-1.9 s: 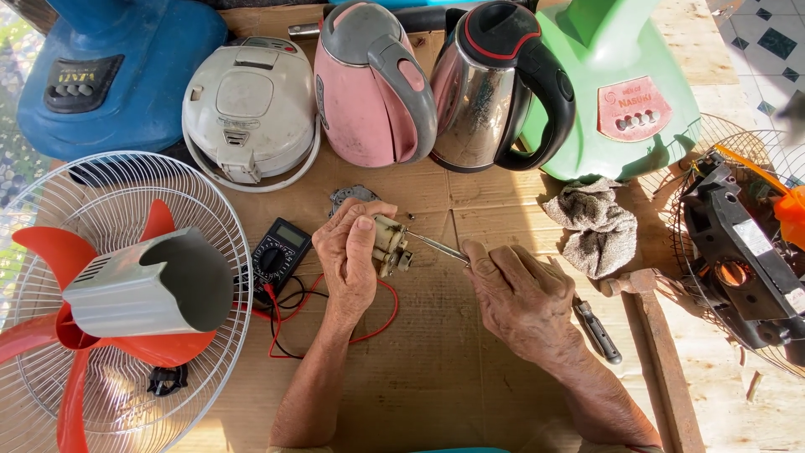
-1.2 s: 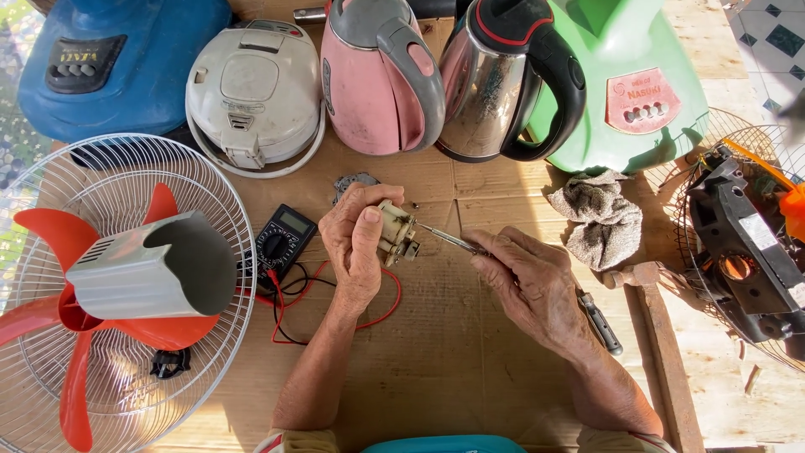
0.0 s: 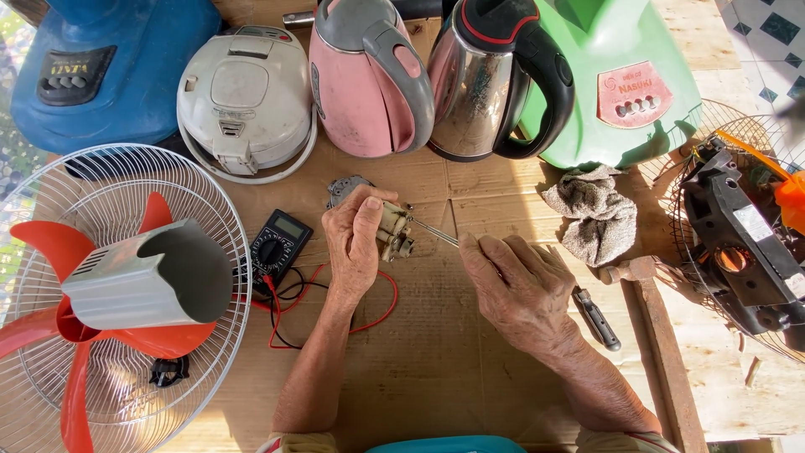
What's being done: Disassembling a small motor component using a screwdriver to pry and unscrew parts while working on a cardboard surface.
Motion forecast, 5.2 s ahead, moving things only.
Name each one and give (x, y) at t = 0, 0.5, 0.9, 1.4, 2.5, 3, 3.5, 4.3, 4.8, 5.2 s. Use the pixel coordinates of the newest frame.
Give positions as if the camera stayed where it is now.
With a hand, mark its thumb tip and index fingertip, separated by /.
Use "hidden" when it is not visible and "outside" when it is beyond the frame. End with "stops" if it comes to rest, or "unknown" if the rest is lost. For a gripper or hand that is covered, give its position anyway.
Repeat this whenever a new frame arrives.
beige plastic motor gearbox: (394, 230) (397, 231) (398, 231) (395, 228) (386, 210) (403, 214) (398, 223) (399, 232) stops
clear-handled tester screwdriver: (455, 243) (473, 241) (472, 241) (477, 242) (460, 241) (495, 205) (484, 232) (479, 244) (475, 246) (470, 251)
left hand: (366, 201)/(396, 201) (372, 204)/(400, 201) (375, 204)/(404, 199) (376, 199)/(408, 203) (345, 196)/(394, 184) (369, 201)/(393, 178) (367, 200)/(398, 180) (366, 205)/(401, 192) (371, 207)/(401, 196) (364, 212)/(402, 194)
right hand: (485, 249)/(467, 240) (482, 237)/(481, 219) (483, 243)/(481, 229) (471, 252)/(480, 235) (480, 248)/(465, 219) (504, 226)/(495, 209) (489, 242)/(489, 225) (497, 256)/(494, 244) (501, 252)/(489, 265) (488, 254)/(477, 266)

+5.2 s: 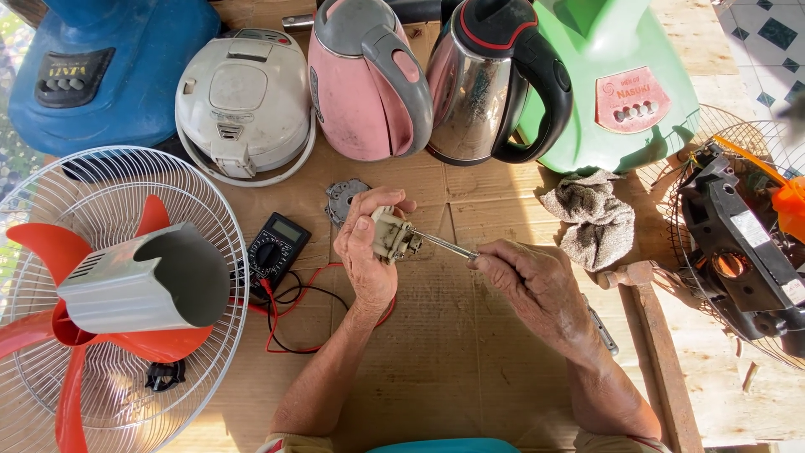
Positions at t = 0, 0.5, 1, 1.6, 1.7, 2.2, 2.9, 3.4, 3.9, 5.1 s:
beige plastic motor gearbox: (394, 235) (396, 231) (396, 228) (394, 235) (393, 236) (398, 245) (405, 236) (414, 244) (407, 244) (404, 234)
clear-handled tester screwdriver: (468, 254) (465, 251) (457, 253) (460, 252) (465, 252) (475, 258) (473, 247) (483, 255) (481, 252) (464, 220)
left hand: (363, 216)/(401, 197) (361, 208)/(405, 193) (368, 201)/(408, 195) (368, 203)/(407, 202) (364, 206)/(405, 201) (369, 224)/(413, 201) (379, 207)/(415, 203) (383, 216)/(423, 205) (378, 222)/(417, 209) (368, 208)/(407, 197)
right hand: (486, 257)/(475, 269) (475, 268)/(473, 249) (471, 255)/(476, 242) (485, 258)/(462, 245) (494, 247)/(477, 231) (497, 266)/(483, 290) (485, 265)/(480, 224) (496, 268)/(483, 244) (492, 254)/(483, 232) (479, 229)/(460, 233)

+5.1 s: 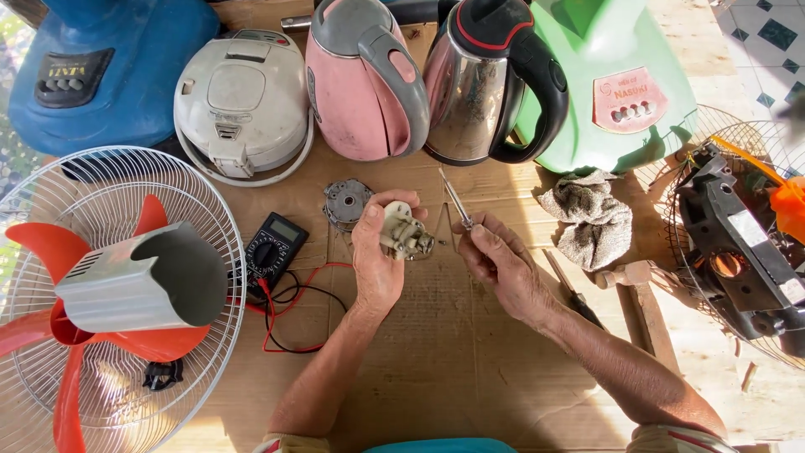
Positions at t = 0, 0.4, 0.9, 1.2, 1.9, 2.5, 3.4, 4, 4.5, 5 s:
beige plastic motor gearbox: (404, 232) (396, 219) (391, 214) (394, 222) (399, 227) (397, 223) (402, 227) (415, 237) (410, 244) (402, 236)
clear-handled tester screwdriver: (464, 218) (492, 203) (510, 218) (504, 235) (494, 244) (483, 256) (484, 251) (486, 242) (472, 240) (471, 238)
left hand: (368, 205)/(407, 194) (361, 199)/(402, 188) (358, 188)/(397, 167) (365, 199)/(402, 178) (368, 208)/(408, 185) (366, 191)/(411, 185) (368, 200)/(407, 190) (382, 215)/(419, 199) (381, 222)/(415, 212) (373, 206)/(413, 202)
right hand: (479, 227)/(459, 230) (502, 218)/(486, 204) (516, 233)/(533, 207) (507, 249)/(522, 226) (503, 251)/(507, 243) (493, 258)/(491, 243) (491, 253)/(497, 239) (487, 239)/(499, 238) (472, 231)/(481, 231) (484, 234)/(480, 227)

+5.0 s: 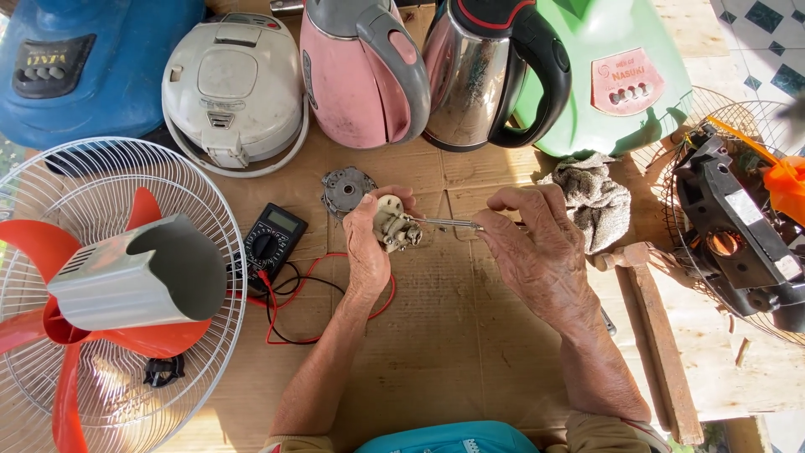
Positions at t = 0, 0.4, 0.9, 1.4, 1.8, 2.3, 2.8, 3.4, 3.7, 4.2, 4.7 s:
beige plastic motor gearbox: (396, 225) (393, 230) (379, 233) (371, 245) (369, 246) (370, 244) (370, 241) (370, 228) (371, 230) (380, 240) (387, 237)
clear-handled tester screwdriver: (468, 224) (481, 231) (486, 246) (472, 263) (470, 259) (469, 257) (459, 248) (446, 251) (442, 251) (464, 248) (465, 242)
left hand: (366, 195)/(406, 191) (367, 195)/(415, 196) (340, 205)/(396, 192) (328, 223)/(387, 202) (327, 228)/(386, 203) (326, 229)/(383, 201) (325, 229)/(377, 198) (333, 205)/(381, 191) (335, 204)/(382, 194) (341, 223)/(396, 196) (347, 221)/(402, 192)
right hand: (481, 220)/(477, 213) (488, 229)/(483, 221) (492, 247)/(487, 237) (493, 257)/(472, 261) (492, 254)/(471, 255) (491, 253)/(472, 259) (475, 251)/(461, 246) (455, 251)/(463, 237) (474, 259)/(456, 244) (479, 250)/(482, 230) (469, 252)/(467, 230)

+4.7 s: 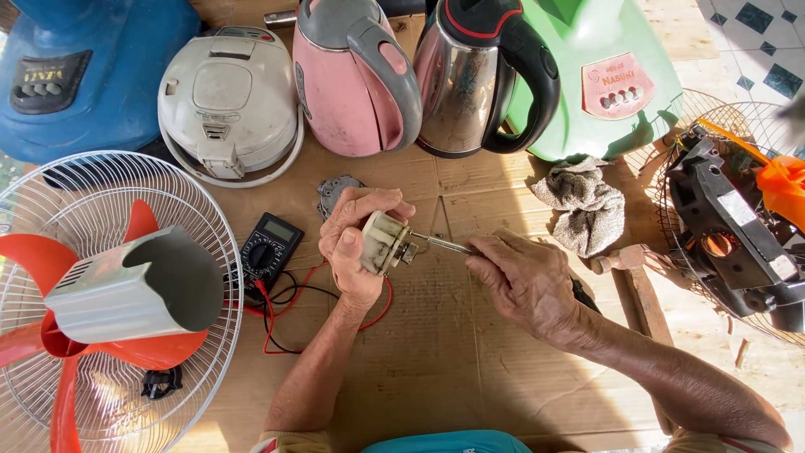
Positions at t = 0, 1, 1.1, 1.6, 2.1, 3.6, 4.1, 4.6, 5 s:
beige plastic motor gearbox: (386, 244) (386, 244) (387, 250) (388, 252) (385, 242) (399, 224) (404, 245) (405, 246) (413, 245)
clear-handled tester screwdriver: (464, 249) (468, 262) (470, 269) (473, 265) (467, 261) (508, 215) (515, 223) stops
left hand: (347, 229)/(401, 200) (347, 221)/(403, 206) (346, 229)/(402, 208) (348, 235)/(402, 214) (346, 214)/(401, 201) (363, 204)/(398, 185) (365, 228)/(407, 224) (368, 234)/(402, 208) (371, 231)/(410, 207)
right hand: (468, 259)/(466, 237) (469, 269)/(472, 250) (480, 273)/(469, 290) (476, 269)/(467, 266) (473, 269)/(465, 247) (522, 225)/(533, 208) (515, 231)/(532, 218) (538, 210)/(537, 213) (537, 212)/(536, 215)

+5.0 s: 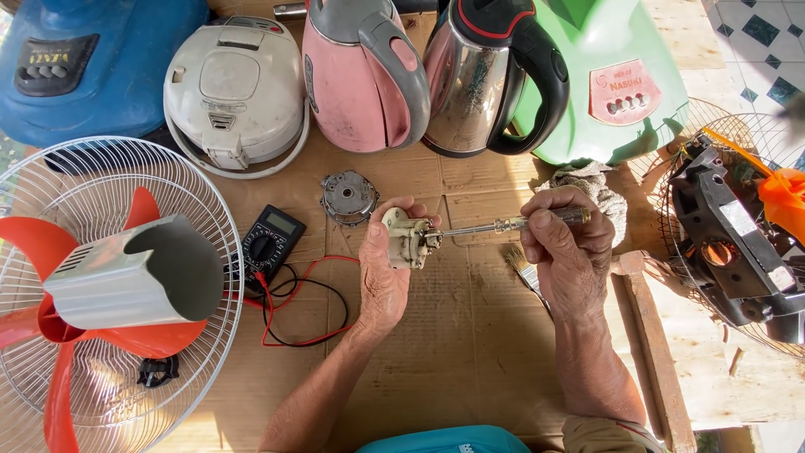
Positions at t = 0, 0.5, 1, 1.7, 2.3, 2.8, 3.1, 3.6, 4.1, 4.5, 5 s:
beige plastic motor gearbox: (410, 239) (412, 237) (408, 234) (410, 233) (408, 235) (410, 235) (410, 236) (413, 241) (370, 221) (361, 226) (387, 234)
clear-handled tester screwdriver: (513, 224) (512, 219) (502, 219) (488, 211) (470, 210) (469, 207) (493, 201) (451, 226) (462, 207) (441, 220) (458, 219)
left hand: (368, 224)/(408, 201) (373, 221)/(411, 197) (375, 224)/(404, 192) (377, 210)/(413, 202) (380, 220)/(407, 209) (381, 220)/(408, 210) (381, 218)/(411, 209) (411, 223)/(419, 210) (335, 204)/(373, 189) (324, 208)/(368, 194) (360, 212)/(399, 210)
right hand: (536, 208)/(534, 211) (533, 202)/(532, 206) (521, 201)/(524, 206) (496, 212)/(510, 198) (483, 209)/(492, 192) (479, 202)/(492, 186) (500, 195)/(517, 174) (423, 233)/(431, 228) (447, 205)/(449, 204) (428, 215)/(428, 213) (454, 229)/(453, 227)

